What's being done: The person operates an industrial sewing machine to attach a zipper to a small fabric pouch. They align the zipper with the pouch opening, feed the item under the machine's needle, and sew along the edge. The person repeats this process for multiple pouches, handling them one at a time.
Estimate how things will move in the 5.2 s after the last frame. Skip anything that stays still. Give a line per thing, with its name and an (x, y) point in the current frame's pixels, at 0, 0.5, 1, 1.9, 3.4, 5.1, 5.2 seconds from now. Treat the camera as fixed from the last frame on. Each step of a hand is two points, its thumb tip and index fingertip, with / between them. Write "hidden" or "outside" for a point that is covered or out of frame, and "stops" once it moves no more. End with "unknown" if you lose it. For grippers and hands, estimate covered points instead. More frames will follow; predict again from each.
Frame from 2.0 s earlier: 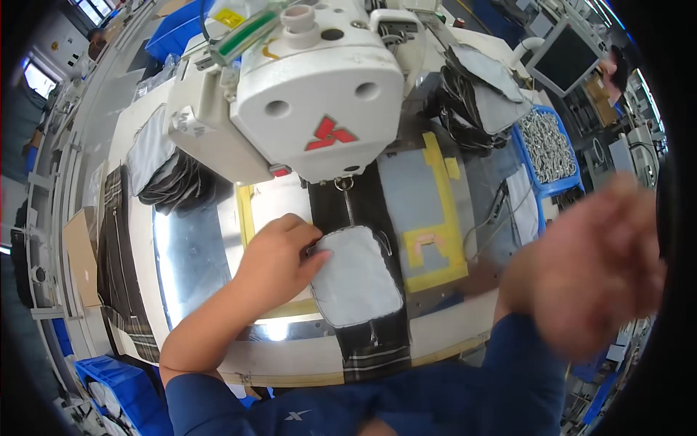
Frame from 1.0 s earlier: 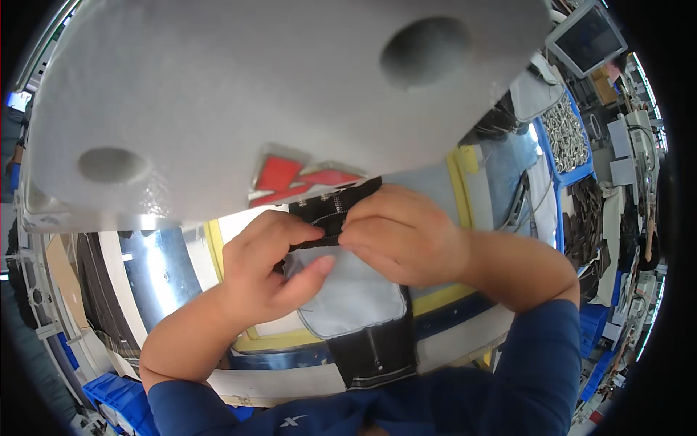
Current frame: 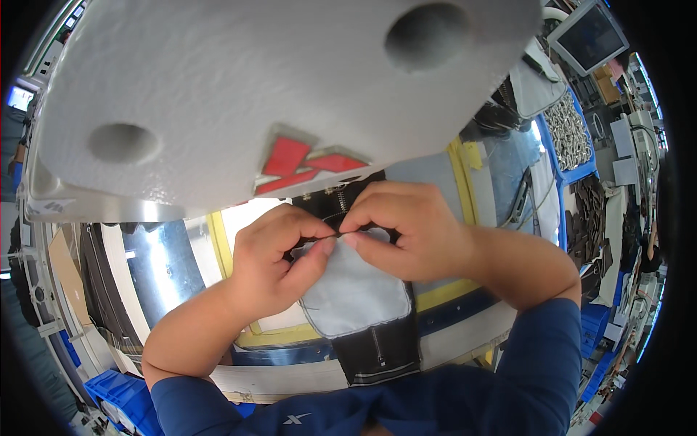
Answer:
long dark zippered fabric panel: (374, 343) (375, 345) (374, 345) (367, 311) (357, 305) (375, 286) (375, 285)
small dark pouch piece with grey lining: (356, 287) (354, 286) (353, 284) (351, 242) (332, 230) (360, 221) (359, 220)
left hand: (324, 244)/(325, 236) (323, 238)/(323, 229) (324, 235)/(322, 227) (296, 192)/(296, 174) (295, 180)/(291, 160) (301, 181)/(304, 166) (300, 180)/(304, 165)
right hand: (352, 240)/(351, 229) (350, 233)/(352, 225) (352, 232)/(354, 224) (354, 165)/(356, 164) (360, 162)/(358, 158) (366, 155)/(372, 152) (366, 155)/(372, 152)

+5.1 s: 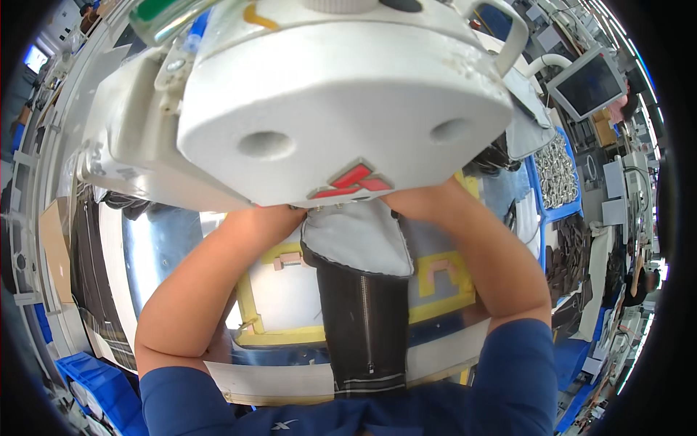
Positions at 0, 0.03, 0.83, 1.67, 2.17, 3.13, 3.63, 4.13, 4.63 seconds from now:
long dark zippered fabric panel: (363, 300) (363, 299) (366, 307) (352, 314) (349, 308) (366, 297) (358, 291) (383, 301) (323, 372)
small dark pouch piece with grey lining: (356, 238) (356, 237) (370, 245) (353, 245) (347, 237) (365, 229) (354, 213) (376, 221) (191, 345)
left hand: (307, 194)/(310, 181) (306, 193)/(310, 180) (343, 293)/(355, 236) (328, 295)/(339, 235) (327, 287)/(352, 241) (346, 290)/(370, 238) (347, 272)/(366, 227) (367, 260)/(366, 247) (118, 285)/(92, 265)
right hand: (369, 178)/(375, 176) (370, 178)/(375, 176) (372, 183)/(371, 175) (363, 188)/(350, 177) (363, 191)/(346, 172) (365, 179)/(358, 161) (368, 176)/(373, 172) (404, 194)/(406, 184) (384, 383)/(392, 367)

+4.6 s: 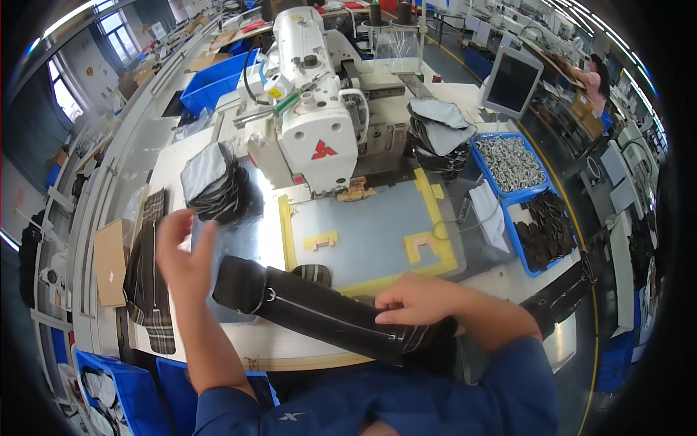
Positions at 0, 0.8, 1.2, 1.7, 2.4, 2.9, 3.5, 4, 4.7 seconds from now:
long dark zippered fabric panel: (332, 316) (353, 192) (342, 225) (355, 259) (373, 240) (367, 230) (366, 235) (360, 240) (349, 244)
small dark pouch piece with grey lining: (240, 284) (350, 335) (357, 340) (363, 321) (371, 308) (374, 306) (377, 304) (377, 311) (370, 299)
left hand: (209, 226)/(193, 213) (333, 181)/(337, 138) (322, 178)/(321, 156) (346, 214)/(345, 196) (356, 271)/(371, 254) (346, 261)/(360, 254) (352, 271)/(362, 269) (351, 276)/(363, 282) (339, 276)/(353, 279)
right hand: (379, 323)/(387, 316) (380, 329)/(351, 296) (367, 325)/(346, 305) (354, 212)/(346, 204) (374, 247)/(360, 216) (358, 248)/(348, 204) (367, 250)/(349, 216) (360, 251)/(351, 228) (386, 244)/(371, 229)

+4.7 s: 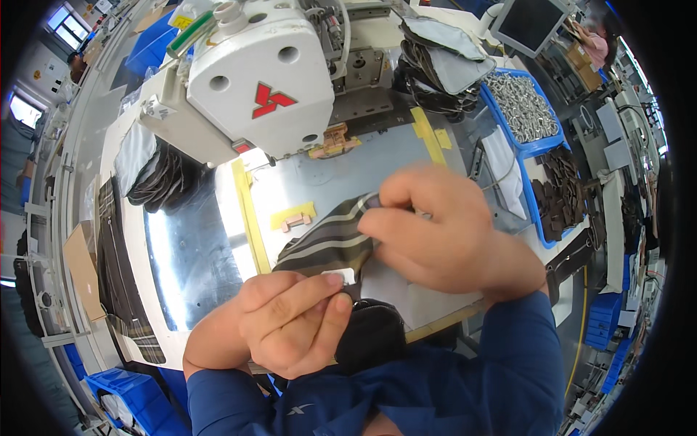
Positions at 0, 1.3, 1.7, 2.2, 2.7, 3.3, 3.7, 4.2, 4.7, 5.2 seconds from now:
long dark zippered fabric panel: (332, 249) (341, 268) (336, 260) (348, 264) (353, 254) (341, 248) (347, 238) (344, 253) (359, 252) (364, 245)
small dark pouch piece with grey lining: (370, 332) (362, 345) (359, 348) (360, 351) (360, 343) (351, 347) (350, 345) (368, 348) (376, 345) (382, 330)
left hand: (322, 293)/(344, 306) (327, 338)/(307, 304) (312, 301)/(320, 293) (328, 304)/(328, 304) (353, 318)/(345, 286) (332, 300)/(343, 285) (335, 277)/(344, 271) (326, 179)/(323, 171) (350, 239)/(332, 175) (359, 237)/(338, 170)
right hand: (387, 238)/(365, 225) (384, 299)/(375, 287) (383, 303)/(374, 291) (379, 308)/(373, 299) (383, 293)/(372, 277) (379, 310)/(374, 301) (367, 307)/(371, 296) (345, 185)/(344, 182) (351, 172)/(369, 171) (355, 173)/(371, 168)

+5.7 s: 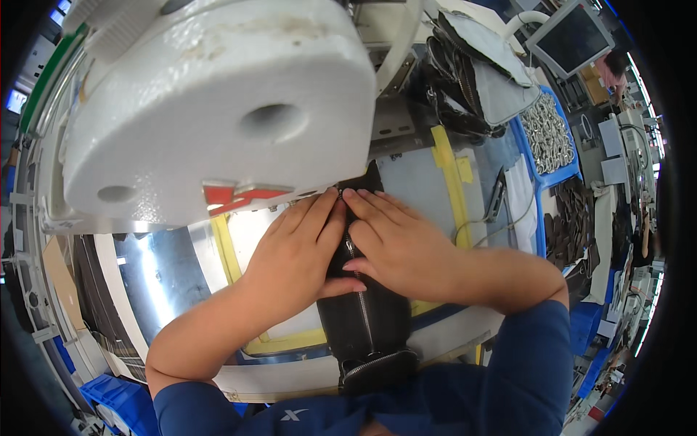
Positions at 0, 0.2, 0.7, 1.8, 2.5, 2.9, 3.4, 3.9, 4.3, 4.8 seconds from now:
long dark zippered fabric panel: (364, 300) (364, 301) (364, 303) (361, 285) (370, 280) (370, 278) (372, 281) (364, 284) (361, 288) (342, 289)
small dark pouch piece with grey lining: (378, 370) (378, 368) (380, 369) (380, 372) (374, 373) (370, 371) (370, 373) (372, 370) (377, 371) (356, 374)
small brown tab: hidden hidden hidden (542, 217) (370, 169) (349, 202) (343, 202) (336, 201) (336, 200) (320, 202)
left hand: (355, 286)/(340, 207) (353, 286)/(339, 209) (354, 287)/(343, 210) (345, 278)/(350, 205) (361, 286)/(362, 238) (362, 288)/(362, 242) (362, 288)/(362, 242) (350, 273)/(337, 216) (344, 276)/(331, 215) (336, 275)/(313, 216)
right hand: (353, 265)/(359, 226) (354, 254)/(358, 223) (355, 255)/(355, 217) (541, 226)/(548, 222) (368, 186)/(380, 192) (365, 217)/(360, 204) (360, 218)/(348, 202) (355, 217)/(348, 204) (359, 223)/(355, 213) (344, 218)/(333, 204)

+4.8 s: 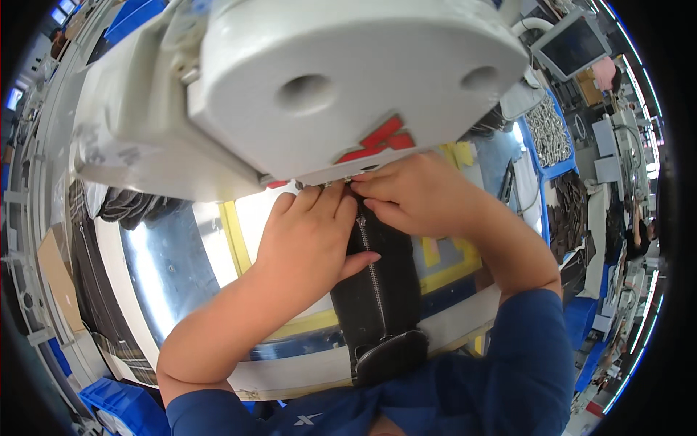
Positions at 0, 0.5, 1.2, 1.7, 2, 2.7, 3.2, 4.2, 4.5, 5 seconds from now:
long dark zippered fabric panel: (374, 272) (373, 279) (361, 270) (377, 259) (384, 256) (396, 267) (392, 271) (394, 271) (394, 270) (368, 267)
small dark pouch piece with grey lining: (391, 356) (388, 355) (396, 355) (402, 356) (405, 356) (404, 356) (402, 353) (403, 350) (406, 348) (395, 356)
silver metal ring: hidden hidden hidden hidden (550, 134) (412, 194) (373, 190) (374, 182) hidden hidden
left hand: (365, 259)/(345, 201) (364, 262)/(343, 207) (352, 260)/(334, 197) (364, 256)/(352, 196) (371, 253)/(361, 198) (381, 261)/(379, 208) (380, 260)/(372, 201) (381, 261)/(370, 192) (381, 254)/(374, 192) (353, 236)/(343, 185)
right hand: (375, 202)/(363, 190) (374, 202)/(361, 187) (358, 209)/(354, 197) (478, 146)/(474, 134) (548, 139)/(548, 133) (426, 191)/(419, 182) (388, 197)/(381, 184) (398, 200)/(382, 178) (395, 199)/(383, 180) (365, 190)/(356, 179)

